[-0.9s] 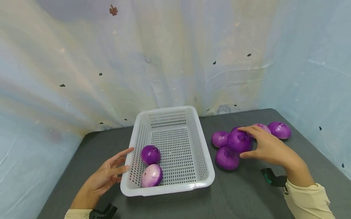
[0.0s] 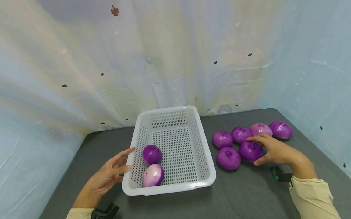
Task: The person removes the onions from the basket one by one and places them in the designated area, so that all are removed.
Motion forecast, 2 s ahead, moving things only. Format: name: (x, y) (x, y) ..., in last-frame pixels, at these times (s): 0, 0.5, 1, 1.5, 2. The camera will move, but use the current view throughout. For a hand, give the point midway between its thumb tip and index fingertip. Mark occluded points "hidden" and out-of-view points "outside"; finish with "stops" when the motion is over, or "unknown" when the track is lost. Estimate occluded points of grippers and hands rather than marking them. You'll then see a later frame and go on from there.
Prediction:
right hand: (248, 153) (248, 155) (248, 151) (210, 139) (169, 137)

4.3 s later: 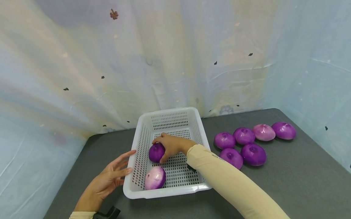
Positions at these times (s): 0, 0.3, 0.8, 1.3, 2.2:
purple onion: (157, 153) (157, 153) (157, 153) (155, 147) (157, 136)
right hand: (153, 154) (153, 155) (154, 154) (151, 147) (152, 135)

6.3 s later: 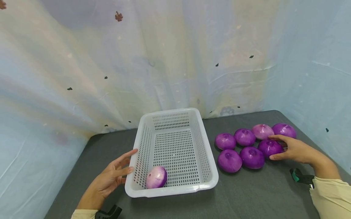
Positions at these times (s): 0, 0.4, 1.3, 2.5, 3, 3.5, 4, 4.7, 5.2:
purple onion with pale underside: (156, 178) (156, 178) (156, 178) (156, 178) (156, 178) (159, 164) (159, 153) (159, 150) (158, 148)
right hand: (268, 147) (269, 147) (194, 139) (151, 177) (153, 179) (156, 166) (157, 154) (155, 153) (153, 151)

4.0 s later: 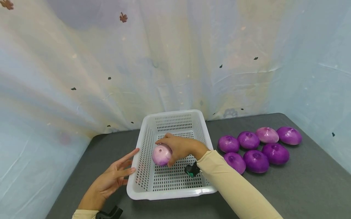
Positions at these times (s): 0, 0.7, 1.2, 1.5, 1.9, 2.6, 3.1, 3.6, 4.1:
purple onion with pale underside: (162, 155) (161, 152) (161, 149) (160, 148) (161, 146) (160, 143) (184, 144) (219, 150) (237, 148)
right hand: (159, 156) (157, 154) (155, 152) (155, 151) (157, 147) (157, 144) (181, 145) (216, 150) (234, 149)

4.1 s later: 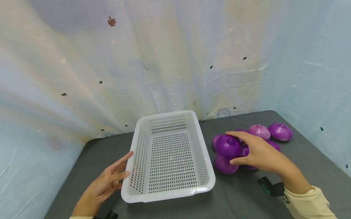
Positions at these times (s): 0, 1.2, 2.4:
purple onion with pale underside: (229, 147) (276, 135) (288, 143)
right hand: (226, 148) (273, 134) (286, 144)

